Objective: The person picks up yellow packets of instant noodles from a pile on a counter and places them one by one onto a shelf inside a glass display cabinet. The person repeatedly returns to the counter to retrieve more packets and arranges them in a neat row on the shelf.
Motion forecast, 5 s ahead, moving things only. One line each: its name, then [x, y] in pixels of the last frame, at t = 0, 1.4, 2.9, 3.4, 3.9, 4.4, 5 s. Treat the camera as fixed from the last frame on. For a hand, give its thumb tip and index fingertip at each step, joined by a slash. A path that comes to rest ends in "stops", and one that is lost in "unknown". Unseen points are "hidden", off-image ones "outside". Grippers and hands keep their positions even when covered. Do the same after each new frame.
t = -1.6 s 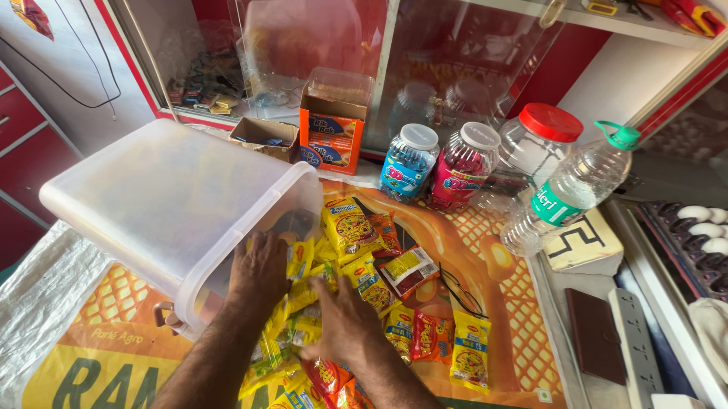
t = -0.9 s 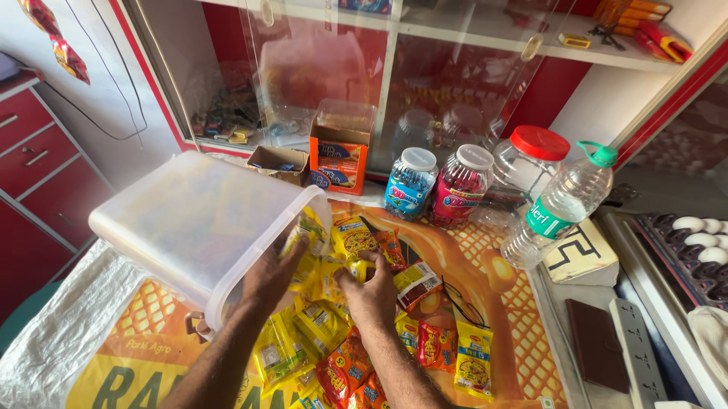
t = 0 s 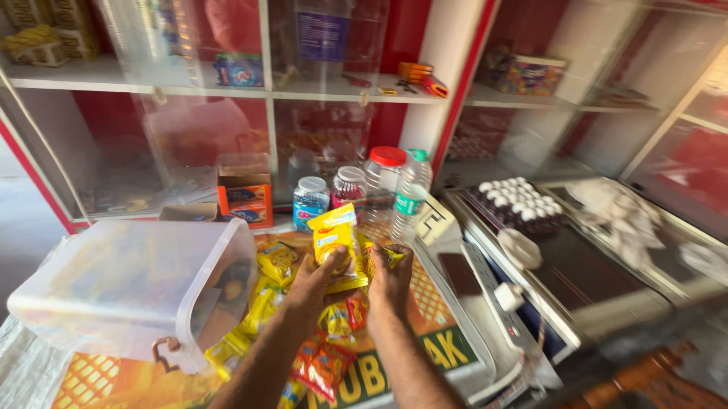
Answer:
yellow Maggi noodle packet: [338, 247] outside outside outside outside outside outside
yellow Maggi noodle packet: [384, 257] outside outside outside outside outside outside
left hand: [338, 253]/[340, 254] outside outside outside outside outside outside

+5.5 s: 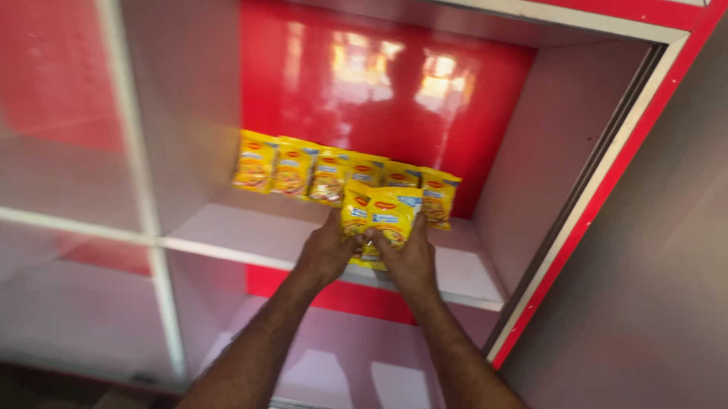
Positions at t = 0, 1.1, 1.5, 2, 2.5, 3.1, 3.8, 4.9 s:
yellow Maggi noodle packet: [357, 216] [385, 194] [391, 199] [385, 199] [404, 196] [401, 195] [349, 201] [257, 168]
yellow Maggi noodle packet: [389, 225] [421, 212] [420, 215] [429, 210] [473, 204] [470, 199] [466, 210] [466, 210]
left hand: [364, 233]/[349, 214] [388, 219]/[383, 200] [395, 221]/[389, 199] [383, 217]/[377, 191] [403, 214]/[395, 194] [400, 213]/[393, 197] [344, 220]/[339, 195] [258, 195]/[252, 177]
right hand: [369, 230]/[403, 212] [382, 226]/[447, 202] [389, 228]/[438, 211] [401, 221]/[458, 200] [449, 220]/[486, 204] [443, 203]/[456, 211] [357, 223]/[369, 217] [266, 189]/[281, 187]

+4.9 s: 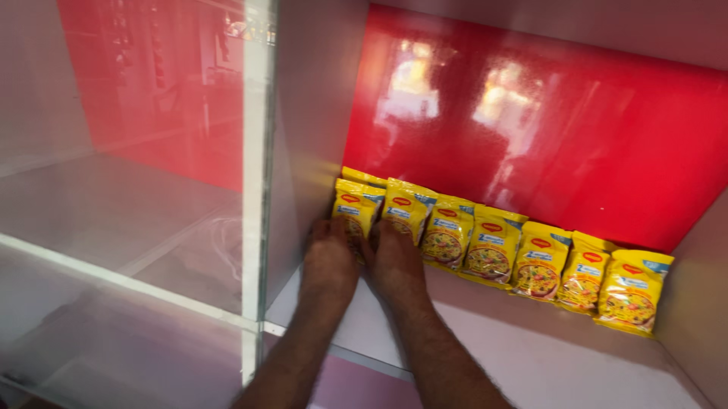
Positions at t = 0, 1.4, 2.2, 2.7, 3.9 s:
yellow Maggi noodle packet: [355, 214] [354, 230] [354, 230] [354, 230] hidden
left hand: [346, 244]/[340, 219] [369, 266]/[362, 259] [371, 348]/[357, 306] outside unknown
right hand: [358, 239]/[376, 235] [386, 290]/[386, 290] [384, 395]/[406, 327] outside unknown

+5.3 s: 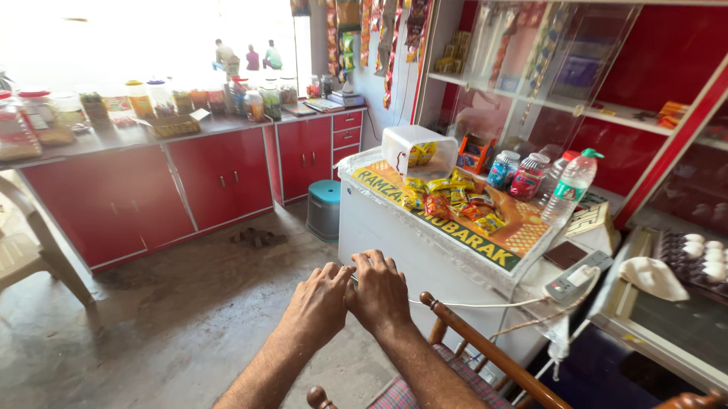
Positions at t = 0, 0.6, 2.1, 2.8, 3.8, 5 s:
yellow Maggi noodle packet: [461, 181] [461, 181] [461, 181] [461, 181] [461, 181] [446, 172]
left hand: [336, 299]/[350, 269] [327, 211]/[335, 199] [395, 164]/[403, 159] [430, 188]/[439, 178] [444, 188]/[444, 185] [447, 146]/[450, 152]
right hand: [351, 280]/[356, 259] [338, 205]/[346, 192] [396, 168]/[407, 156] [428, 188]/[438, 182] [446, 187]/[458, 174] [446, 156]/[452, 165]

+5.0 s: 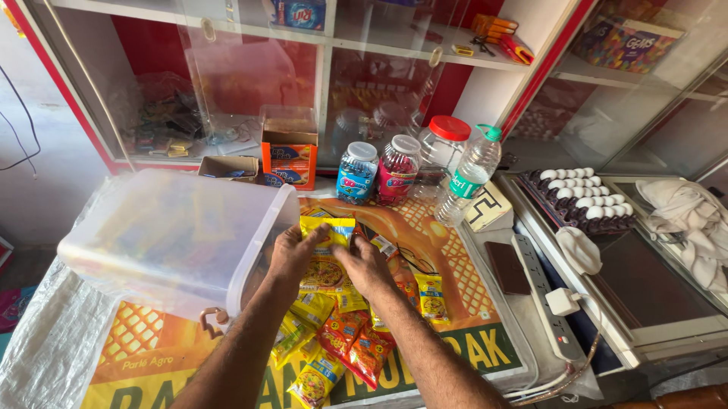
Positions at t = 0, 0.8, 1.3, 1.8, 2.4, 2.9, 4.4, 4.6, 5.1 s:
yellow Maggi noodle packet: [325, 254] [323, 237] [326, 235] [326, 217] [344, 217] [385, 218] outside outside hidden
left hand: [325, 227]/[329, 228] [319, 202]/[324, 215] [299, 200]/[314, 213] [329, 212]/[324, 208] [346, 202]/[330, 210] [371, 210]/[372, 209] outside outside unknown
right hand: [333, 247]/[340, 245] [341, 213]/[332, 221] [347, 219]/[339, 220] [336, 217]/[332, 219] [366, 207]/[356, 212] [394, 227]/[388, 219] outside outside unknown

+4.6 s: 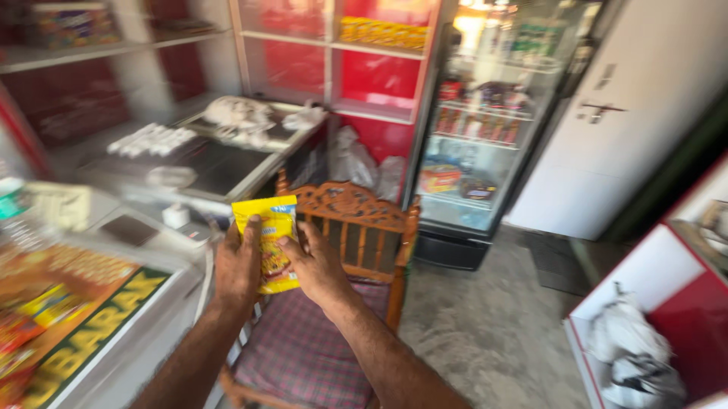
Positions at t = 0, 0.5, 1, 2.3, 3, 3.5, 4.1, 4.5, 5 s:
yellow Maggi noodle packet: [268, 242] [388, 211] [432, 197] [434, 119] [411, 81] [379, 69] [357, 53] [348, 48] [354, 34]
left hand: [253, 220]/[262, 222] [396, 199]/[392, 195] [430, 174]/[427, 182] [429, 107]/[427, 117] [406, 74]/[403, 81] [377, 70]/[372, 72] [354, 60]/[348, 54] [345, 56]/[341, 50] [348, 41]/[346, 35]
right hand: [280, 239]/[285, 228] [389, 216]/[402, 199] [444, 186]/[436, 188] [439, 112]/[445, 104] [412, 83]/[409, 81] [384, 69]/[383, 63] [360, 56]/[360, 54] [351, 50]/[351, 49] [356, 39]/[360, 36]

